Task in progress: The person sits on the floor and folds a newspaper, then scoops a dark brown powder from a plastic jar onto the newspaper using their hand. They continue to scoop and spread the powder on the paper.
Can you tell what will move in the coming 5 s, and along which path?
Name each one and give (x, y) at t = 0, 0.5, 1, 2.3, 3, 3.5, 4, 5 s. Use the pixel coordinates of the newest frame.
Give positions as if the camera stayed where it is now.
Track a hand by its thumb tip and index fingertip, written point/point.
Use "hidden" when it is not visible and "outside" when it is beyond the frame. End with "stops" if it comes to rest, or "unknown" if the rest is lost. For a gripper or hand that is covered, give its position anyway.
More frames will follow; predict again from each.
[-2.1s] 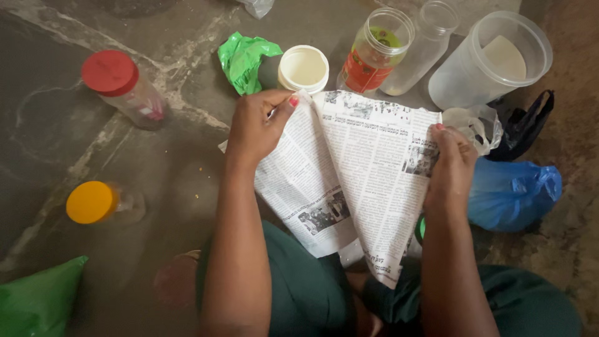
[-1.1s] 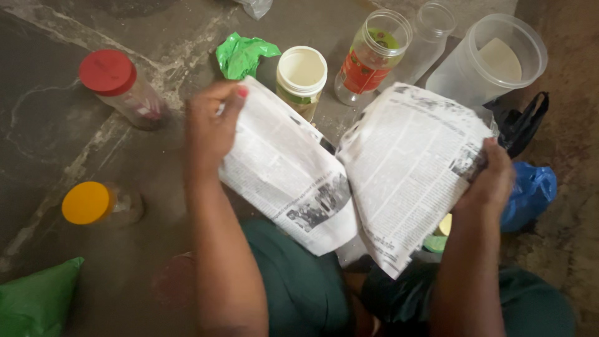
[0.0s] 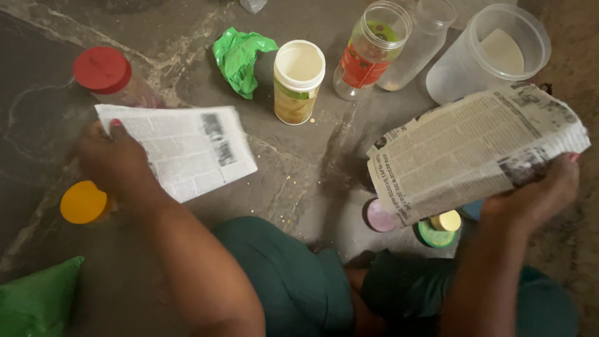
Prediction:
small folded newspaper piece: (473, 152) (323, 153) (307, 164) (317, 175) stops
large newspaper sheet: (183, 150) (175, 173) (175, 173) (170, 182) (184, 189) (192, 190) (194, 191) (198, 59)
left hand: (115, 123)/(109, 123) (122, 118)/(63, 113) (188, 100)/(152, 83) (250, 168)/(241, 185) (190, 174)/(174, 187) (210, 168)/(161, 158) (212, 173)/(160, 156) (136, 83)/(115, 63)
right hand: (567, 163)/(555, 143) (304, 203)/(300, 178) (322, 212)/(323, 191) (332, 216)/(329, 198) (338, 215)/(330, 197) (337, 216)/(331, 196) (334, 220)/(330, 194) (333, 214)/(330, 194)

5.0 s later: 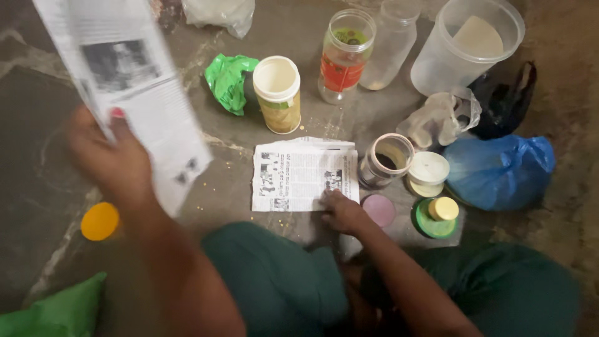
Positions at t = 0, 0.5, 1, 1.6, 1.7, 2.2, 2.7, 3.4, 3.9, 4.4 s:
large newspaper sheet: (131, 94) (283, 111) (300, 152) (290, 119) (287, 123) (231, 107) (208, 120) (322, 149) (312, 134) (345, 170)
left hand: (120, 116)/(103, 103) (263, 151)/(264, 139) (286, 157)/(301, 139) (274, 167)/(275, 151) (274, 168)/(276, 151) (237, 159)/(229, 138) (225, 159)/(216, 137) (295, 175)/(296, 157) (329, 181)/(307, 155) (292, 174)/(289, 159)
right hand: (324, 216)/(320, 198) (375, 167)/(370, 160) (350, 210)/(330, 198) (356, 195)/(359, 169) (360, 191)/(370, 163) (367, 187)/(378, 160) (372, 185)/(381, 162) (365, 184)/(357, 179) (348, 200)/(364, 201) (401, 181)/(405, 187)

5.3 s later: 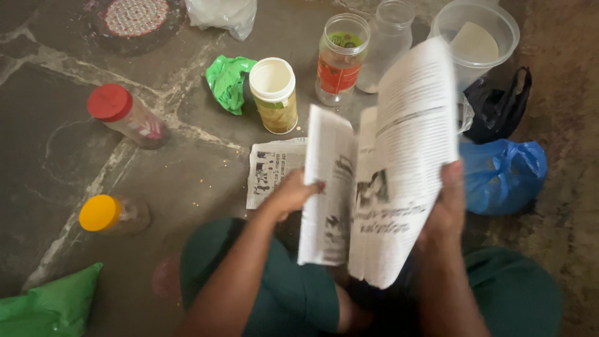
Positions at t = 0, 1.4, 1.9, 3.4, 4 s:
large newspaper sheet: (384, 178) (351, 183) (355, 180) (368, 231) (367, 231)
left hand: (324, 186)/(322, 177) (327, 165)/(351, 177) (311, 146)/(296, 121) (347, 184)/(345, 183) (349, 187)/(348, 185)
right hand: (458, 164)/(426, 143) (389, 179)/(404, 145) (396, 172)/(410, 170) (362, 182)/(362, 183) (360, 187)/(361, 186)

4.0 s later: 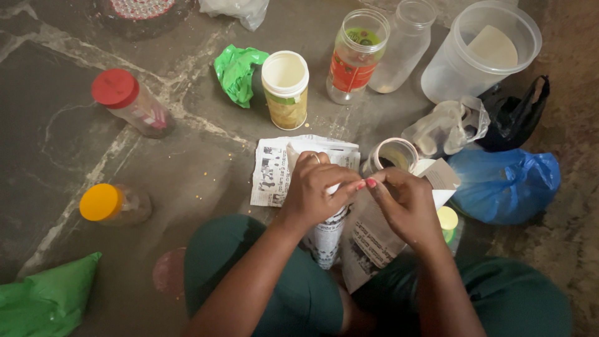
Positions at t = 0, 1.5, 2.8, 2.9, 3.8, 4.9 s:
large newspaper sheet: (376, 229) (398, 184) (445, 164) (445, 168) (430, 184) (395, 177)
torn newspaper strip: (324, 229) (279, 181) (106, 138) (91, 135) (174, 73) (215, 76)
left hand: (360, 184)/(358, 182) (246, 130)/(248, 132) outside outside (120, 164)/(131, 149) (288, 133)/(291, 129)
right hand: (370, 185)/(370, 184) (472, 167)/(472, 169) (545, 169)/(542, 164) (546, 168)/(541, 162) (561, 180)/(542, 173) (490, 170)/(495, 166)

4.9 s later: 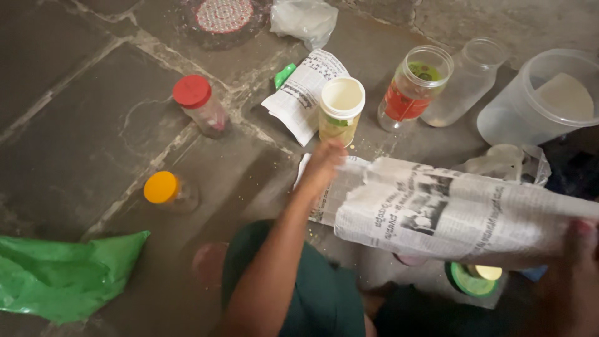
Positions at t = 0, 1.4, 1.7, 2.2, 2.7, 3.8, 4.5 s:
large newspaper sheet: (449, 211) (427, 193) (426, 196) (424, 196) (347, 157) (282, 125) (231, 111)
clear jar of dark brown powder: hidden hidden hidden hidden (429, 198) (426, 202) (408, 135)
left hand: (342, 150)/(343, 147) (351, 163)/(351, 142) (345, 159)/(347, 145) (350, 152)/(355, 149) (294, 127)/(295, 117) (207, 141)/(203, 125) (181, 151)/(164, 137)
right hand: (560, 220)/(566, 218) (512, 217)/(518, 201) (508, 219)/(510, 201) (508, 214)/(508, 202) (502, 216)/(501, 203) (423, 213)/(426, 208) (376, 151)/(399, 126)

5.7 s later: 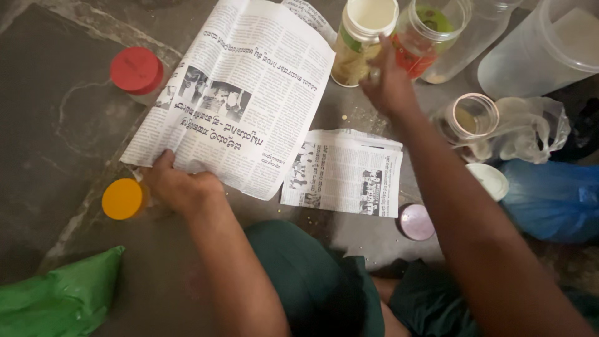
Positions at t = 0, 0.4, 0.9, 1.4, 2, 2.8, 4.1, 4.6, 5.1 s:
large newspaper sheet: (239, 98) (257, 105) (323, 100) (362, 63) (369, 148) (323, 120) (248, 142) (255, 148) (255, 148)
white jar with yellow-green label: (361, 42) (405, 46) stops
left hand: (172, 154)/(152, 141) (191, 140)/(173, 123) (272, 118)/(260, 95) (308, 66)/(295, 44) (311, 124)/(305, 108) (287, 131)/(285, 115) (182, 166)/(152, 175) (251, 139)/(210, 127) (346, 156)/(331, 138)
right hand: (363, 79)/(386, 35) (368, 198)/(373, 176) (370, 191)/(371, 184) (372, 179)/(371, 174) (378, 195)/(373, 194) (338, 213)/(335, 231) (403, 207)/(419, 190) (402, 211)/(425, 190) (398, 201)/(428, 173)

